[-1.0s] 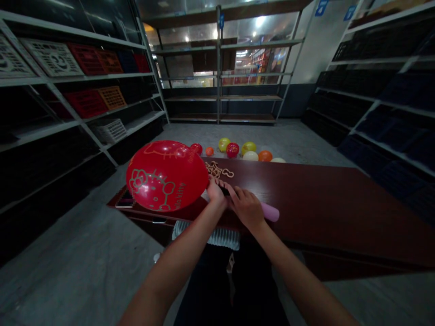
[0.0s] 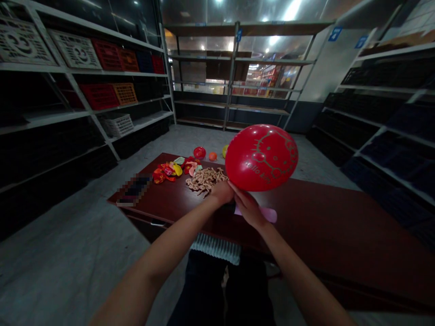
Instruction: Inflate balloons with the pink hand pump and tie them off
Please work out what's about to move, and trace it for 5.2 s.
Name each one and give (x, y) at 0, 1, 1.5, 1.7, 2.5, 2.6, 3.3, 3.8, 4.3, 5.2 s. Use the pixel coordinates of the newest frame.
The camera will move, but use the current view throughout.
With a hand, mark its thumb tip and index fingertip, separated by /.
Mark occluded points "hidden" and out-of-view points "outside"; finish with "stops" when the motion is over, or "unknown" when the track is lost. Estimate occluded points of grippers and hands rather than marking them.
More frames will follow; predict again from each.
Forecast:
red Hello Kitty balloon: (262, 158) (258, 146) (264, 142) (263, 141) (262, 142) (261, 142) (254, 146) (250, 143) (246, 140) (264, 137)
short beige string: hidden hidden hidden (225, 172) (273, 168) (276, 171) (254, 164) (256, 158) (248, 146) (246, 155)
right hand: (236, 195)/(229, 181) (252, 176)/(249, 177) (253, 167)/(251, 166) (254, 166)/(252, 166) unknown

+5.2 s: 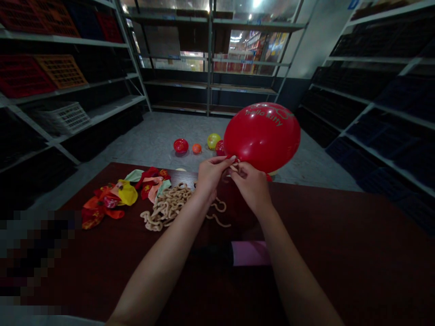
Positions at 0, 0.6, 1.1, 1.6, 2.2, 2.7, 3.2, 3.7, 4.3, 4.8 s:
red Hello Kitty balloon: (262, 138) (245, 129) (259, 125) (233, 138) (254, 136) (250, 128) (250, 149) (256, 152) stops
short beige string: (233, 168) (234, 172) (237, 171) (251, 169) (250, 169) (249, 166) (243, 171) (246, 171) (248, 166) (233, 157)
left hand: (237, 157)/(233, 159) (239, 159)/(236, 160) (243, 160)/(239, 163) (245, 175)/(251, 173) (245, 164)/(248, 161) (244, 165)/(242, 163) (241, 160)/(238, 163) (249, 163)/(246, 165) (252, 164)/(249, 163) (237, 150)/(229, 159)
right hand: (231, 170)/(229, 170) (234, 166)/(232, 166) (240, 167)/(235, 169) (254, 166)/(259, 173) (252, 165)/(258, 178) (255, 164)/(251, 166) (247, 172)/(244, 175) (245, 174)/(242, 168) (244, 164)/(243, 168) (238, 169)/(237, 169)

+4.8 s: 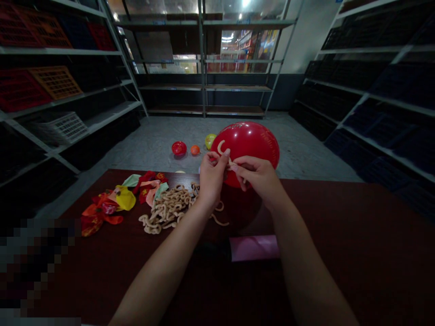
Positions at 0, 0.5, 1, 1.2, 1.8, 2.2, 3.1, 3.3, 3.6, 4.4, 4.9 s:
red Hello Kitty balloon: (245, 150) (245, 147) (251, 150) (254, 149) (252, 152) (248, 144) (247, 136) (248, 134) (240, 137) (238, 132) (225, 139)
short beige string: (226, 156) (233, 153) (234, 165) (237, 164) (228, 156) (226, 154) (239, 154) (237, 152) (230, 157) (241, 152) (237, 152)
left hand: (229, 148)/(223, 157) (240, 154)/(235, 159) (248, 163)/(245, 167) (244, 161)/(240, 162) (239, 153)/(237, 154) (236, 151)/(235, 152) (244, 158)/(243, 148) (241, 155)/(234, 145) (227, 156)/(228, 151) (242, 158)/(246, 154) (238, 159)/(239, 157)
right hand: (231, 167)/(230, 167) (235, 159)/(234, 161) (239, 159)/(235, 161) (234, 169)/(231, 166) (231, 169)/(226, 168) (227, 166)/(227, 166) (239, 155)/(238, 156) (237, 157)/(236, 158) (228, 161)/(228, 164) (243, 156)/(242, 158) (243, 159)/(242, 159)

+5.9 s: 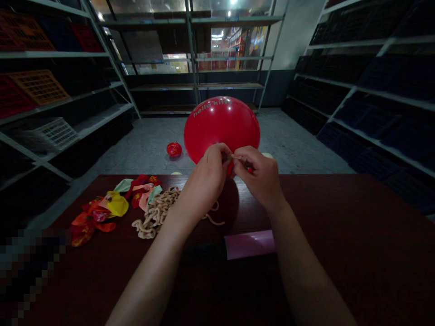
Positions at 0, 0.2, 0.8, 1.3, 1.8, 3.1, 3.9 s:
red Hello Kitty balloon: (222, 130) (219, 134) (220, 130) (222, 138) (223, 138) (222, 120) (222, 126)
short beige string: (231, 158) (231, 157) (231, 158) (225, 164) (224, 161) (232, 153) (227, 159)
left hand: (229, 162)/(230, 155) (228, 161)/(228, 154) (228, 160)/(229, 157) (225, 162)/(226, 166) (222, 159)/(222, 162) (229, 157)/(228, 150) (226, 157)/(225, 157)
right hand: (235, 161)/(232, 162) (235, 161)/(232, 161) (235, 162)/(231, 163) (230, 166)/(224, 167) (228, 160)/(224, 164) (236, 152)/(233, 155) (233, 157)/(230, 161)

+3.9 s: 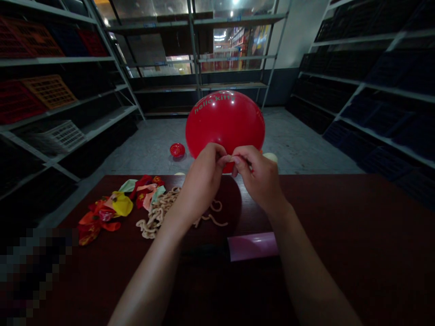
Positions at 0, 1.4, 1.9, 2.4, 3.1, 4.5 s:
red Hello Kitty balloon: (225, 126) (227, 131) (228, 141) (233, 126) (222, 127) (244, 122)
left hand: (228, 158)/(228, 158) (226, 159)/(225, 162) (225, 161)/(224, 163) (234, 162)/(234, 142) (232, 163)/(235, 156) (227, 153)/(226, 148)
right hand: (236, 157)/(232, 161) (231, 163)/(228, 165) (230, 163)/(226, 165) (239, 156)/(237, 156) (236, 158)/(233, 158) (233, 154)/(230, 157)

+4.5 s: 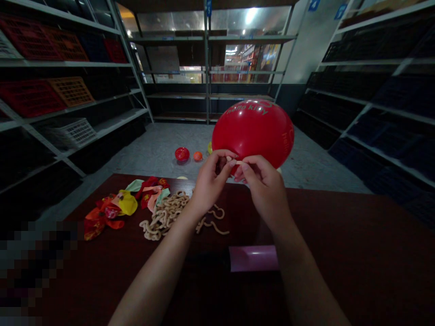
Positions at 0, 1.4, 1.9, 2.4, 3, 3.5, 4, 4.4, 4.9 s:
red Hello Kitty balloon: (253, 135) (263, 91) (236, 146) (244, 126) (221, 189) (221, 189) (221, 189) hidden hidden
pink hand pump: (245, 258) (245, 258) (245, 258) (245, 258) (245, 258) (252, 259) (250, 259) (248, 276) outside
uninflated orange-red balloon: hidden hidden hidden hidden hidden (90, 226) (87, 229) (161, 236) (204, 251)
left hand: (235, 162)/(235, 158) (213, 151)/(214, 159) (226, 162)/(225, 160) (226, 163)/(226, 163) (213, 175)/(212, 165) (114, 233)/(119, 217) (123, 223)/(123, 217) (147, 213)/(154, 212) (199, 227)/(199, 218)
right hand: (241, 164)/(238, 166) (243, 166)/(241, 172) (245, 164)/(242, 168) (249, 164)/(247, 166) (261, 208)/(255, 198) (230, 267)/(225, 246) (231, 270)/(229, 246) (246, 272)/(245, 245) (255, 305)/(230, 303)

